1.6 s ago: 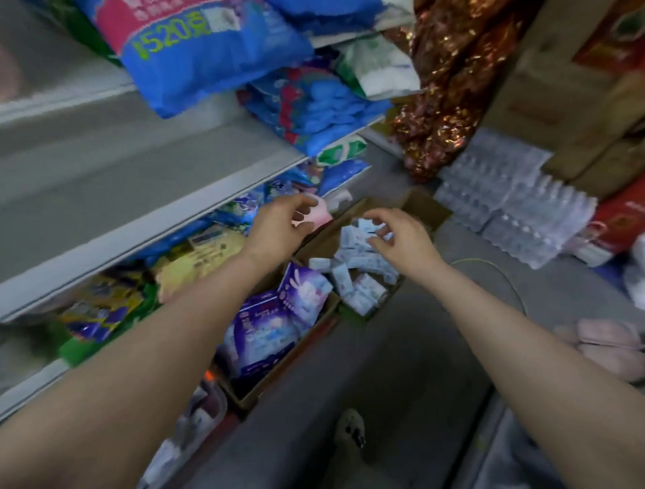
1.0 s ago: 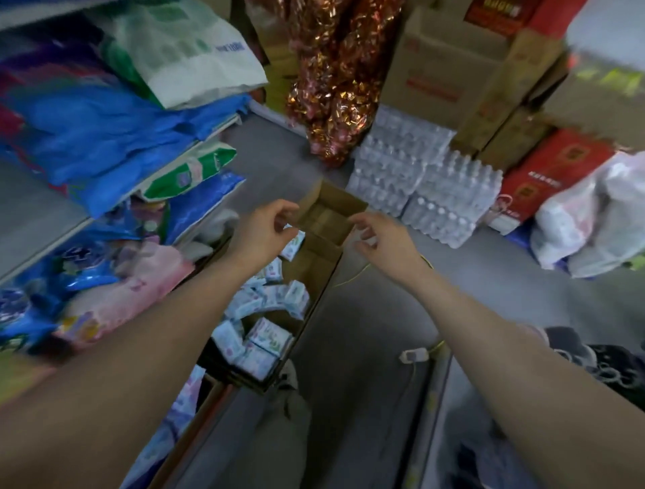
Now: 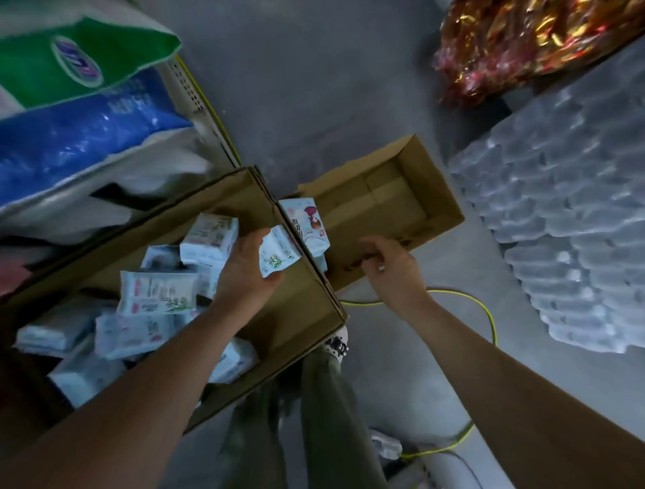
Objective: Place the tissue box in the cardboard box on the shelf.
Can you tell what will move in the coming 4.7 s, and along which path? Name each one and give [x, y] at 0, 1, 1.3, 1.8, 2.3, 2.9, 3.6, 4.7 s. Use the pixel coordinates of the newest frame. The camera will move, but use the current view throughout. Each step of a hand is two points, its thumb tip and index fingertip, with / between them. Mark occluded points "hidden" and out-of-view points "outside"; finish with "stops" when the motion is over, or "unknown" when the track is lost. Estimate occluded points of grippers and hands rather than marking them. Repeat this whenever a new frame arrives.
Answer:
large blue tissue pack with cartoon girl: [305, 225] [307, 233] [312, 235] [338, 257] [349, 173] [250, 237] [369, 205] [398, 192]
large blue tissue pack with cartoon girl: [321, 262] [321, 262] [321, 262] [321, 262] [321, 262] [321, 262] [321, 262] [360, 210]
left hand: [280, 273]/[265, 229] [283, 271]/[276, 221] [284, 269]/[277, 220] [286, 278]/[274, 228] [329, 196]/[302, 203] [227, 240]/[191, 237] [342, 204]/[333, 198] [358, 211]/[329, 196]
right hand: [369, 259]/[361, 238] [274, 200]/[281, 196] [311, 209]/[316, 208] [324, 245]/[334, 238] [371, 168]/[361, 160] [333, 218]/[332, 199] [375, 199]/[372, 199] [399, 194]/[408, 167]

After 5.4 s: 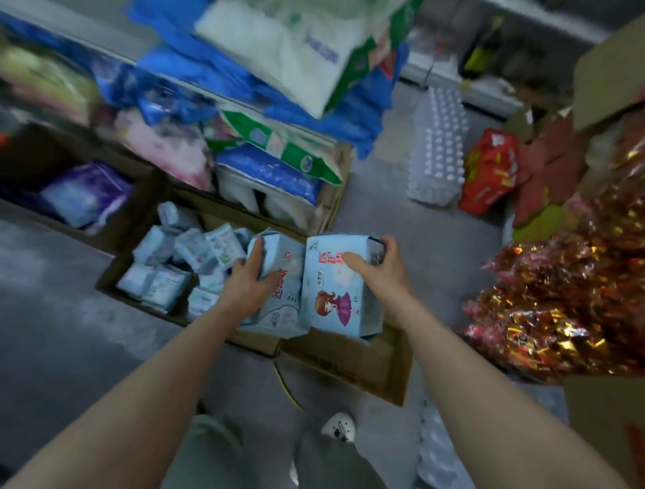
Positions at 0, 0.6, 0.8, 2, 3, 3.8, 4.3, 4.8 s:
large blue tissue pack with cartoon girl: [343, 284] outside outside outside outside outside outside outside
large blue tissue pack with cartoon girl: [276, 284] outside outside outside outside outside outside outside
left hand: [285, 269]/[259, 236] outside outside outside outside outside outside outside
right hand: [344, 256]/[371, 243] outside outside outside outside outside outside outside

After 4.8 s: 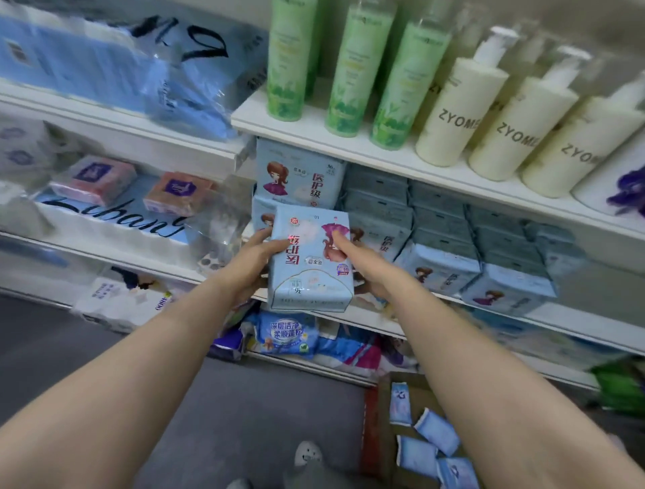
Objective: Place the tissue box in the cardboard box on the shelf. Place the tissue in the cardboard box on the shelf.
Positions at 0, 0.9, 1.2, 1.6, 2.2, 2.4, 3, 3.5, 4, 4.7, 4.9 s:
large blue tissue pack with cartoon girl: [310, 258] [390, 252] [386, 282] [414, 243] [397, 201] [395, 201] [395, 204] [393, 200] [389, 203] hidden hidden
left hand: [288, 246]/[285, 235] [363, 254]/[349, 252] [383, 282]/[392, 239] [370, 246]/[357, 244] [367, 220]/[356, 201] [363, 224]/[352, 209] [356, 232]/[350, 199] [357, 232]/[345, 203] [470, 290]/[469, 265] outside outside
right hand: [332, 232]/[330, 255] [409, 256]/[429, 249] [384, 288]/[379, 233] [433, 252]/[435, 240] [412, 211]/[417, 193] [401, 214]/[410, 198] [402, 226]/[411, 210] [403, 220]/[413, 212] [520, 317]/[537, 286] outside outside

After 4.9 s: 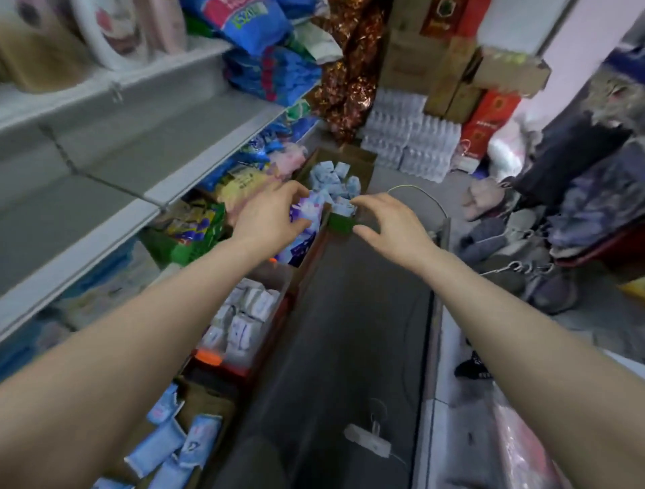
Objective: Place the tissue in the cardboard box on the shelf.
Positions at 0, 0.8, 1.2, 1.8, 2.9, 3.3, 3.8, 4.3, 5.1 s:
small pale blue tissue pack with leaf print: hidden hidden hidden [340, 139] [332, 179] [332, 183] [330, 185] [333, 182] [338, 119]
small pale blue tissue pack with leaf print: hidden hidden [354, 190] [354, 190] [350, 180] [344, 173] [341, 180] [344, 182] [349, 108]
left hand: [307, 223]/[304, 197] [386, 119]/[387, 107] [388, 116]/[386, 106] [355, 150]/[350, 145] [339, 182]/[322, 172] [332, 177]/[321, 183] [331, 182]/[316, 182] [332, 179]/[319, 179] [342, 113]/[328, 104]
right hand: [356, 228]/[353, 202] [414, 125]/[414, 114] [409, 115]/[405, 107] [373, 144]/[366, 138] [347, 171]/[350, 175] [346, 163]/[347, 167] [344, 178]/[343, 177] [342, 174]/[342, 173] [357, 105]/[351, 106]

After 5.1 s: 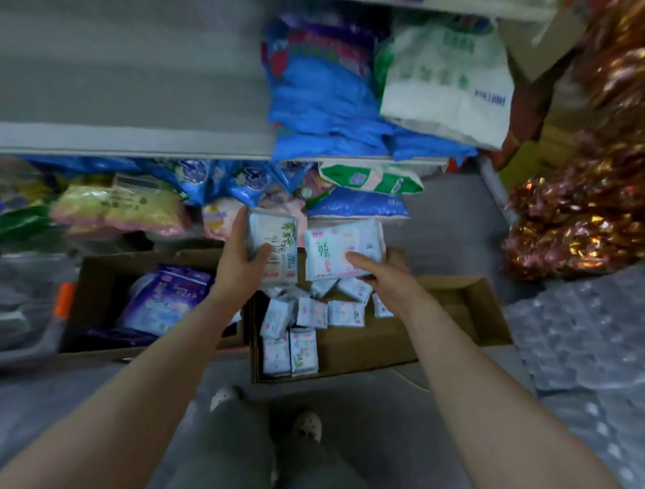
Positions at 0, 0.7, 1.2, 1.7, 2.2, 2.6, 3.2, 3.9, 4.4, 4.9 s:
small pale blue tissue pack with leaf print: [274, 247] outside outside outside outside outside outside outside outside outside
small pale blue tissue pack with leaf print: [344, 249] [38, 174] outside outside outside outside outside outside outside outside
left hand: [267, 245]/[247, 204] outside outside outside outside outside outside outside outside outside
right hand: [345, 261]/[355, 250] [33, 196]/[60, 173] outside outside outside outside outside outside outside outside

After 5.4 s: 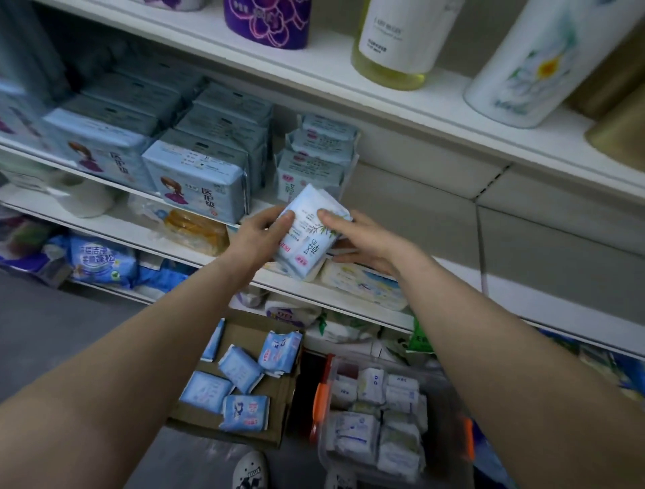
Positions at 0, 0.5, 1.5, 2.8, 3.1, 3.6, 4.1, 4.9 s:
small pale blue tissue pack with leaf print: [310, 230] [331, 222] [304, 205] [366, 254] hidden hidden hidden hidden
left hand: [293, 217]/[294, 211] [313, 220]/[284, 200] [289, 218]/[270, 216] [627, 377]/[632, 353] outside outside outside outside
right hand: [319, 212]/[318, 221] [343, 227]/[351, 201] [321, 224]/[338, 195] outside outside outside outside outside

